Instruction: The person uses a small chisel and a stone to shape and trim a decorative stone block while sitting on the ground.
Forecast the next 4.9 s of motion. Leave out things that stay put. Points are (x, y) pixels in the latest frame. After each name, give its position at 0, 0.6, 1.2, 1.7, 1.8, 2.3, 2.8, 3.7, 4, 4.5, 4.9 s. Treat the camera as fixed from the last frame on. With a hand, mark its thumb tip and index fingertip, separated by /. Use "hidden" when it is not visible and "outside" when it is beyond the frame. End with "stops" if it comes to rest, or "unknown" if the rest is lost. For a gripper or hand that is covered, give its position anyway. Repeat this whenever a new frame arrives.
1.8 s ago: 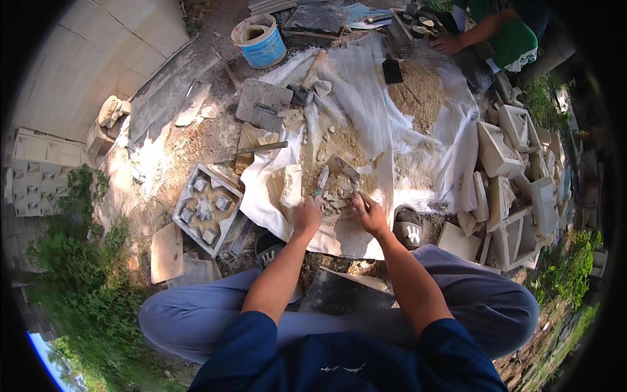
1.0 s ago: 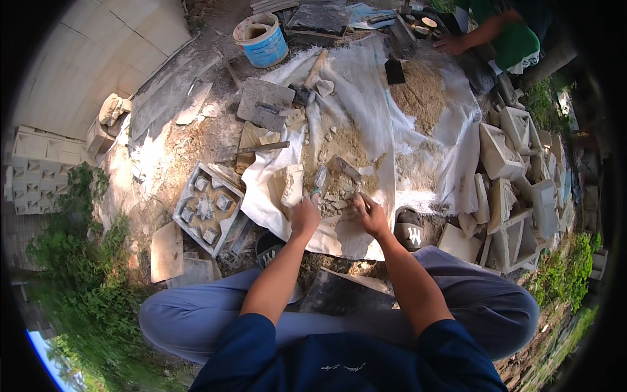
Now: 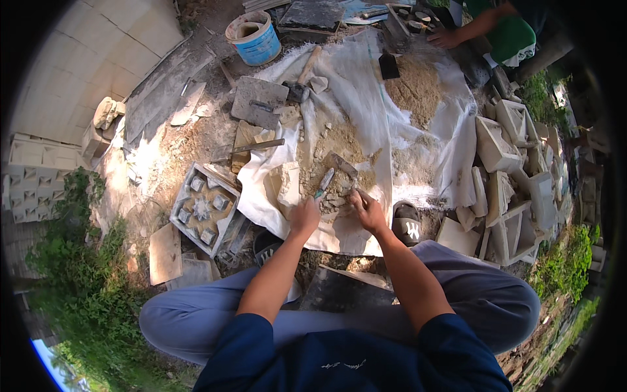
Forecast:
wooden-handled flat metal trowel: (348, 171) (345, 171) (350, 171) (349, 170) (350, 170) (345, 169) (347, 172) (351, 171) (346, 170) (357, 167) (362, 177)

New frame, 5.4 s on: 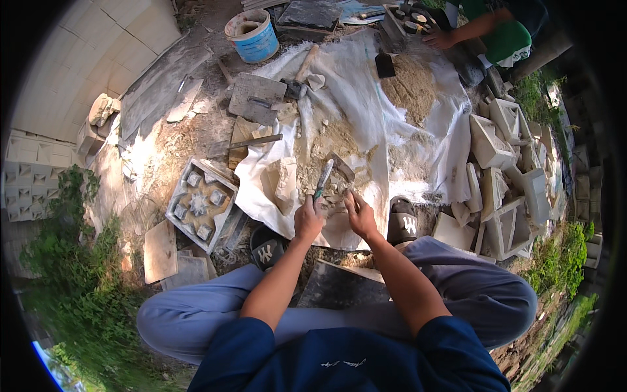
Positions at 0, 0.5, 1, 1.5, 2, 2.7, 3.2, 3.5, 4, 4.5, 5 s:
small green-handled pointed trowel: (323, 179) (325, 182) (320, 175) (311, 171) (325, 162) (317, 185) (315, 174) (318, 182) (316, 176) (320, 169) (317, 170)
left hand: (321, 199)/(316, 199) (319, 201)/(313, 201) (316, 191)/(312, 194) (313, 191)/(307, 194) (322, 181)/(315, 187) (312, 200)/(305, 200) (311, 194)/(306, 199) stops

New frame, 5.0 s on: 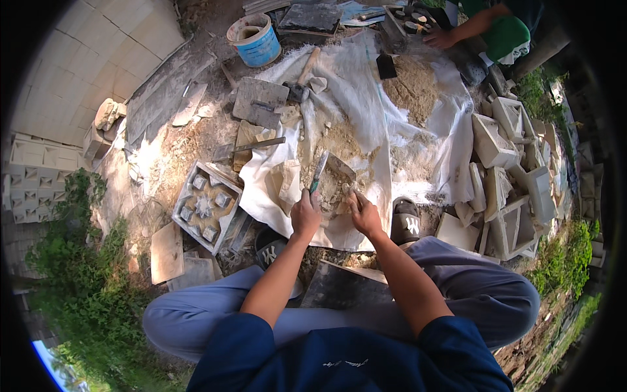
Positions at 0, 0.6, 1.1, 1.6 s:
small green-handled pointed trowel: (318, 172) (328, 192) (324, 184) (312, 174)
left hand: (316, 194)/(311, 198) (319, 207)/(312, 211) (318, 197)/(310, 203) (312, 194)/(305, 201)

